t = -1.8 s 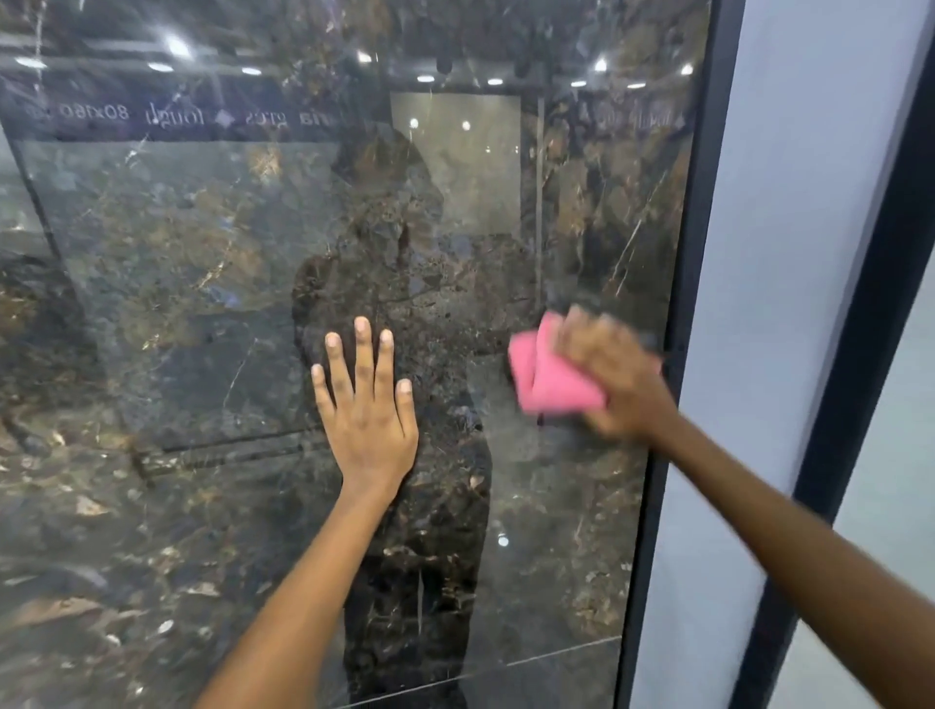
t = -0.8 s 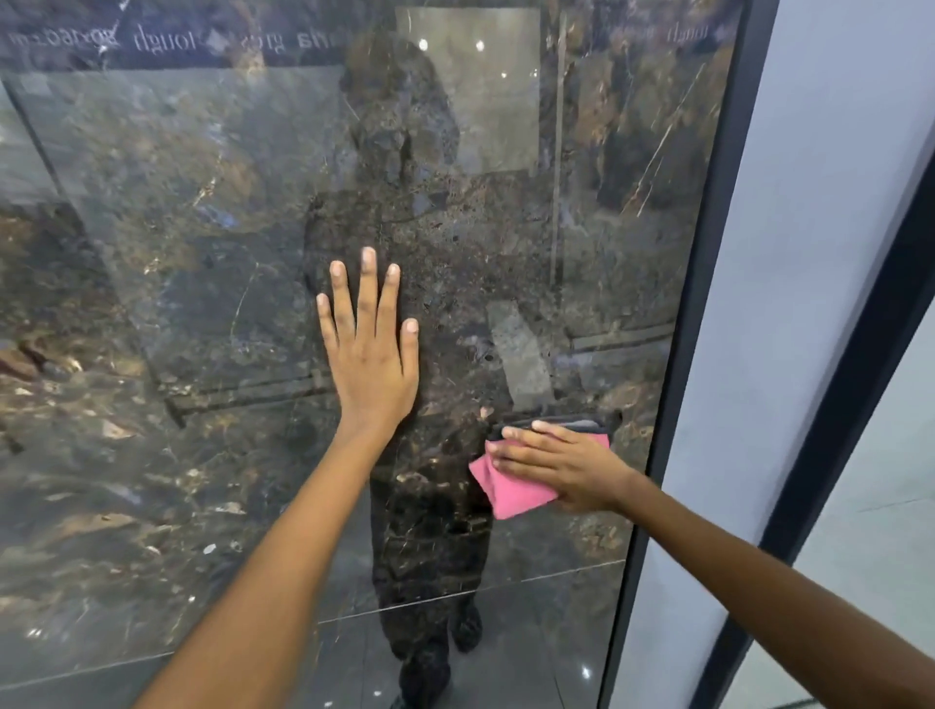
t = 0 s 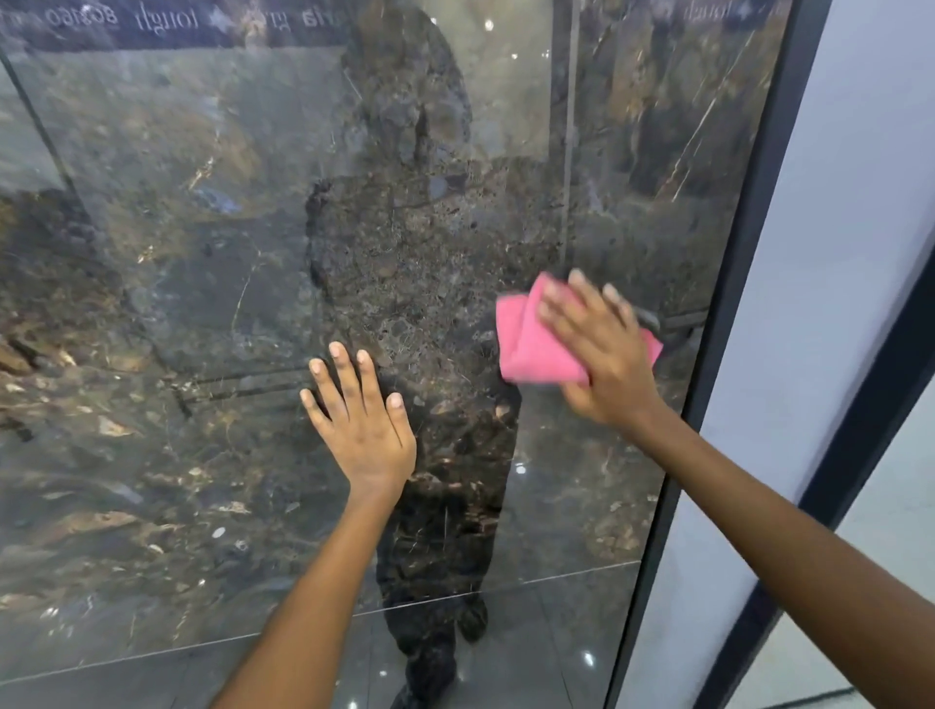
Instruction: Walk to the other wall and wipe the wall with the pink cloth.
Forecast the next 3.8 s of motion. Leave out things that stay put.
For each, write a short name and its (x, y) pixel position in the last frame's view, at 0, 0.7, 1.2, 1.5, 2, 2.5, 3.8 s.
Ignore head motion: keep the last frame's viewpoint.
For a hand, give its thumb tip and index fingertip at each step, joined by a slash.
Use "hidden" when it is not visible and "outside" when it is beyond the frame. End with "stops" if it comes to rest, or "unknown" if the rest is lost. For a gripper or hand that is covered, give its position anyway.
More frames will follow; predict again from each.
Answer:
pink cleaning cloth: (564, 335) (593, 322) (599, 350) (606, 492) (628, 503) (627, 500) (627, 526)
left hand: (383, 389)/(345, 347) (405, 392)/(351, 352) (404, 391)/(351, 352) (410, 413)/(368, 370) (428, 461)/(405, 425) (430, 466)/(410, 429) (393, 507)/(366, 474)
right hand: (552, 345)/(544, 293) (569, 355)/(575, 303) (585, 366)/(592, 314) (586, 493)/(624, 441) (603, 516)/(649, 467) (590, 508)/(656, 473) (613, 528)/(658, 491)

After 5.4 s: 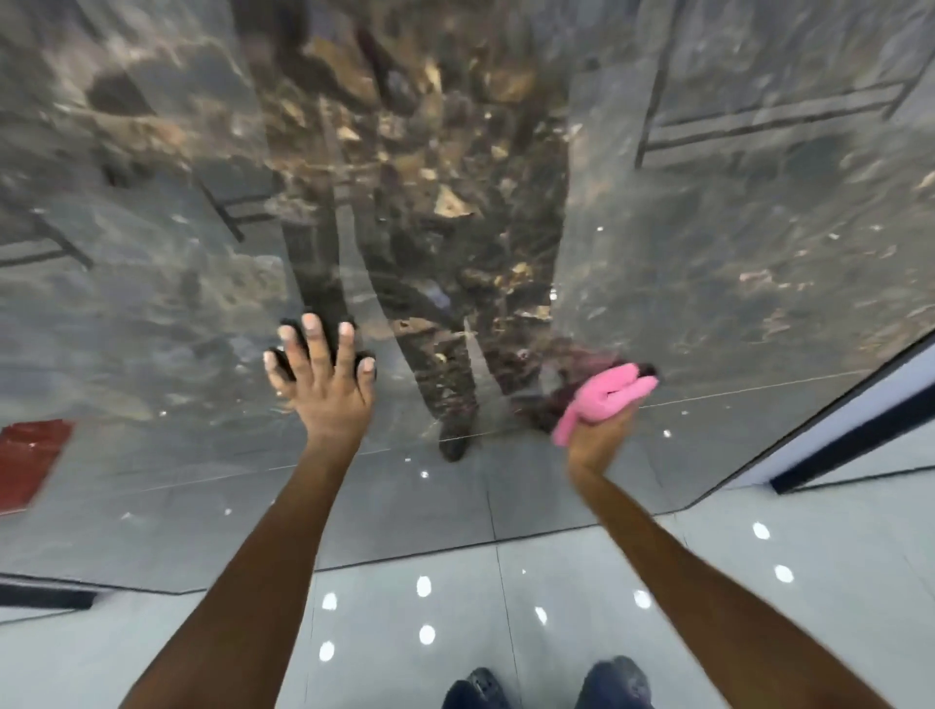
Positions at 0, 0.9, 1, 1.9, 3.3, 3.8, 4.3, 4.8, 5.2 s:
pink cleaning cloth: hidden (476, 406) (370, 420) (304, 430) outside outside outside outside outside
left hand: (362, 348)/(335, 304) (130, 411)/(86, 371) (136, 409)/(92, 372) outside outside outside outside outside outside

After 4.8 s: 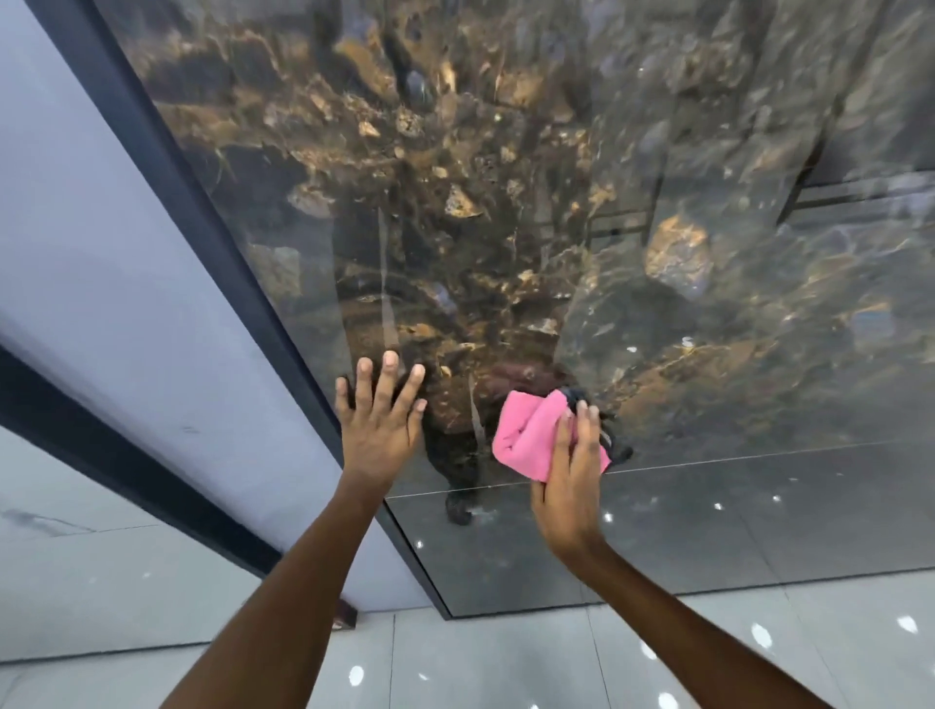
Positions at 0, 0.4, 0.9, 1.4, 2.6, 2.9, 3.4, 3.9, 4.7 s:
pink cleaning cloth: (546, 436) (553, 466) (540, 470) (591, 467) (476, 523) (496, 519) (455, 528) (493, 551) (520, 519)
left hand: (418, 392)/(408, 357) (423, 450)/(414, 422) (421, 453)/(412, 425) (403, 487)/(395, 467) (400, 490)/(393, 471) (402, 488)/(398, 463) (403, 480)/(409, 459) (434, 507)/(425, 486) (438, 515)/(428, 496)
right hand: (549, 462)/(570, 410) (565, 471)/(542, 432) (534, 481)/(531, 446) (577, 477)/(598, 443) (484, 522)/(453, 509) (506, 510)/(481, 502) (462, 530)/(425, 524) (507, 540)/(473, 535) (515, 537)/(503, 517)

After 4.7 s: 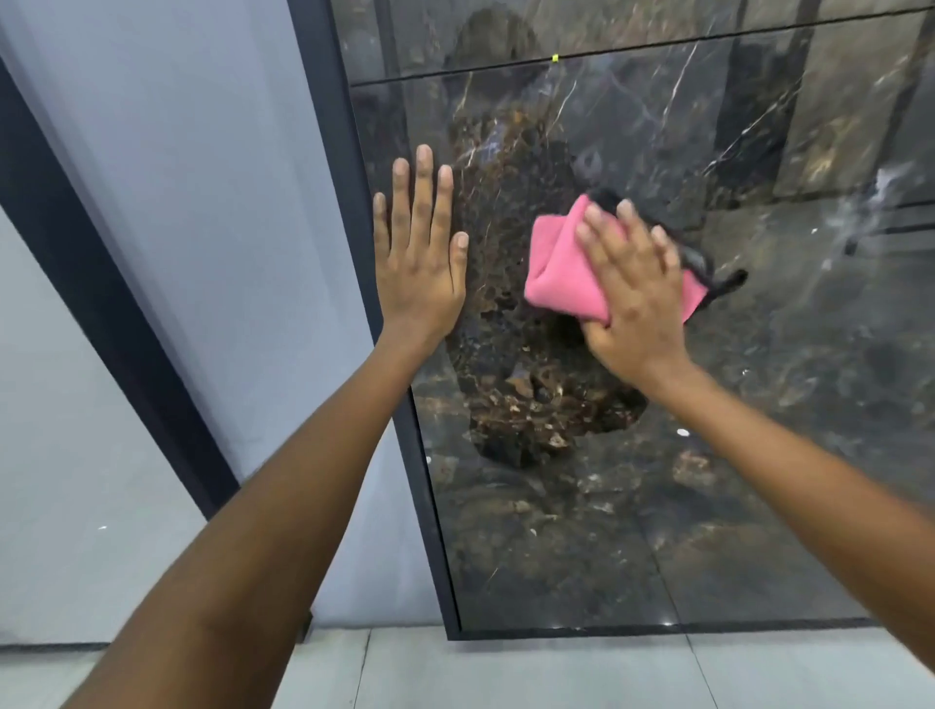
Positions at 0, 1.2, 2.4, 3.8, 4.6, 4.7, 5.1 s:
pink cleaning cloth: (602, 268) (554, 492) (555, 635) (641, 399) outside (592, 211) outside
left hand: (451, 234)/(435, 178) (470, 432)/(461, 395) (467, 448)/(460, 412) (497, 278)/(474, 237) (465, 205)/(430, 149) (460, 206)/(429, 150) (590, 176)/(558, 115)
right hand: (589, 331)/(570, 259) (567, 519)/(521, 493) (546, 638)/(523, 628) (657, 381)/(611, 341) (645, 99)/outside (613, 238)/(559, 155) (926, 114)/outside

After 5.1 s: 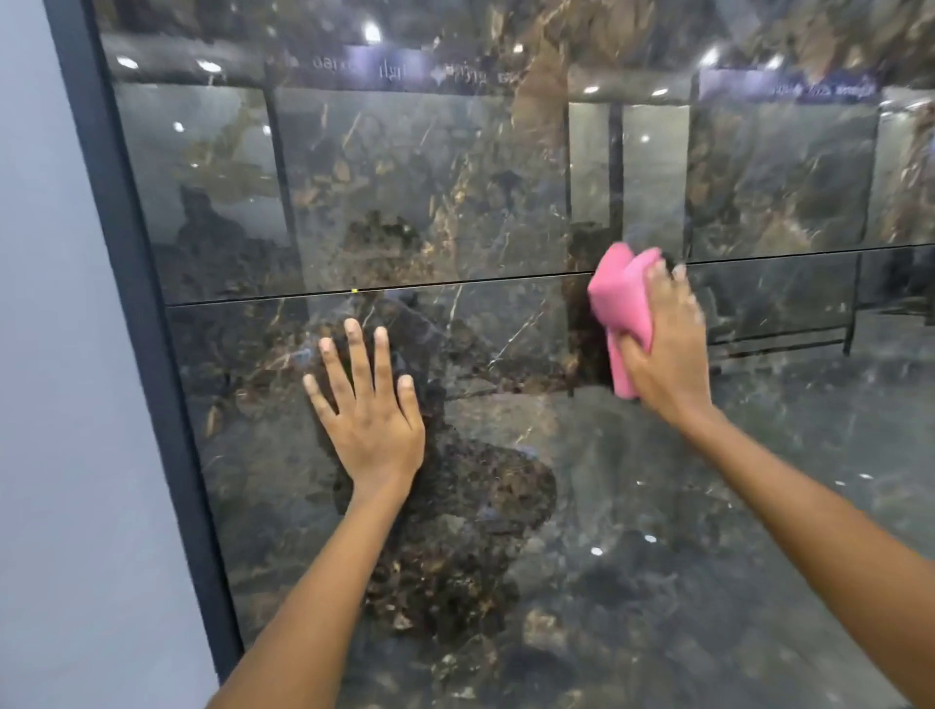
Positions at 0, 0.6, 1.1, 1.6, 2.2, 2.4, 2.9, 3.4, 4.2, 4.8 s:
pink cleaning cloth: (628, 310) (586, 275) (599, 373) (585, 489) (521, 487) (479, 494) (564, 465) (519, 529) outside outside
left hand: (400, 372)/(368, 327) (391, 377)/(364, 332) (390, 380)/(364, 338) (410, 529)/(389, 483) (402, 553)/(387, 509) (401, 553)/(388, 508) (402, 563)/(391, 519) (398, 559)/(387, 517) (408, 640)/(391, 601) (418, 685)/(400, 648)
right hand: (626, 331)/(659, 271) (590, 311)/(576, 246) (614, 382)/(583, 346) (589, 495)/(548, 463) (529, 490)/(488, 456) (491, 499)/(451, 467) (562, 515)/(530, 472) (522, 544)/(486, 508) outside outside

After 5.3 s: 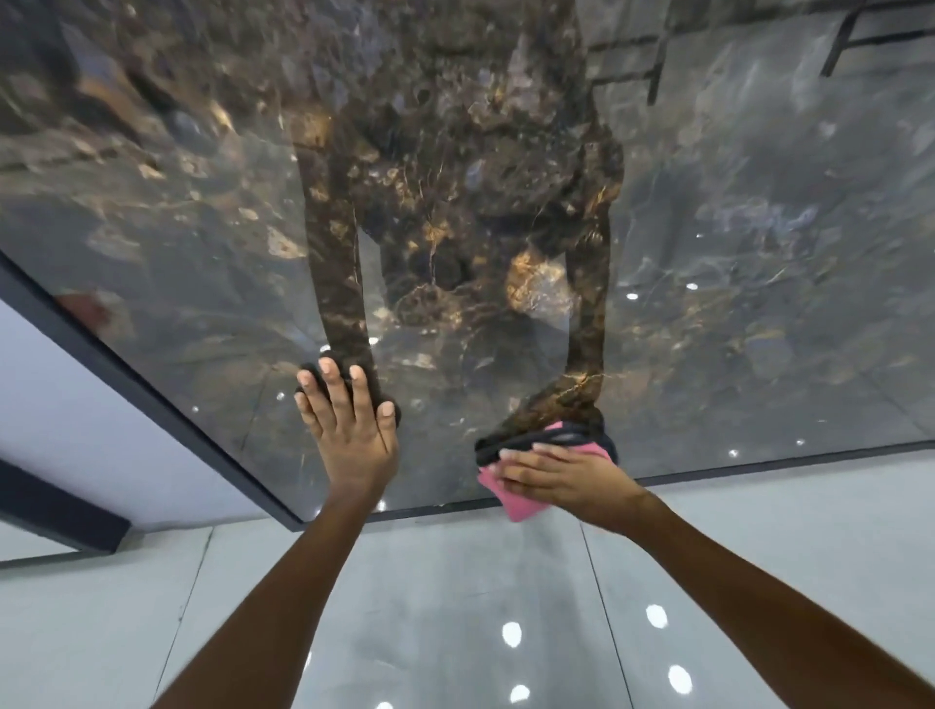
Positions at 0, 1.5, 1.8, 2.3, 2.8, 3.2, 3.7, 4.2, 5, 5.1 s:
pink cleaning cloth: (541, 471) (547, 277) (577, 45) outside outside hidden outside hidden (795, 195) outside
left hand: (380, 395)/(342, 357) (429, 278)/(404, 235) outside outside unknown
right hand: (561, 452)/(488, 453) (561, 285)/(514, 215) (582, 133)/outside outside unknown

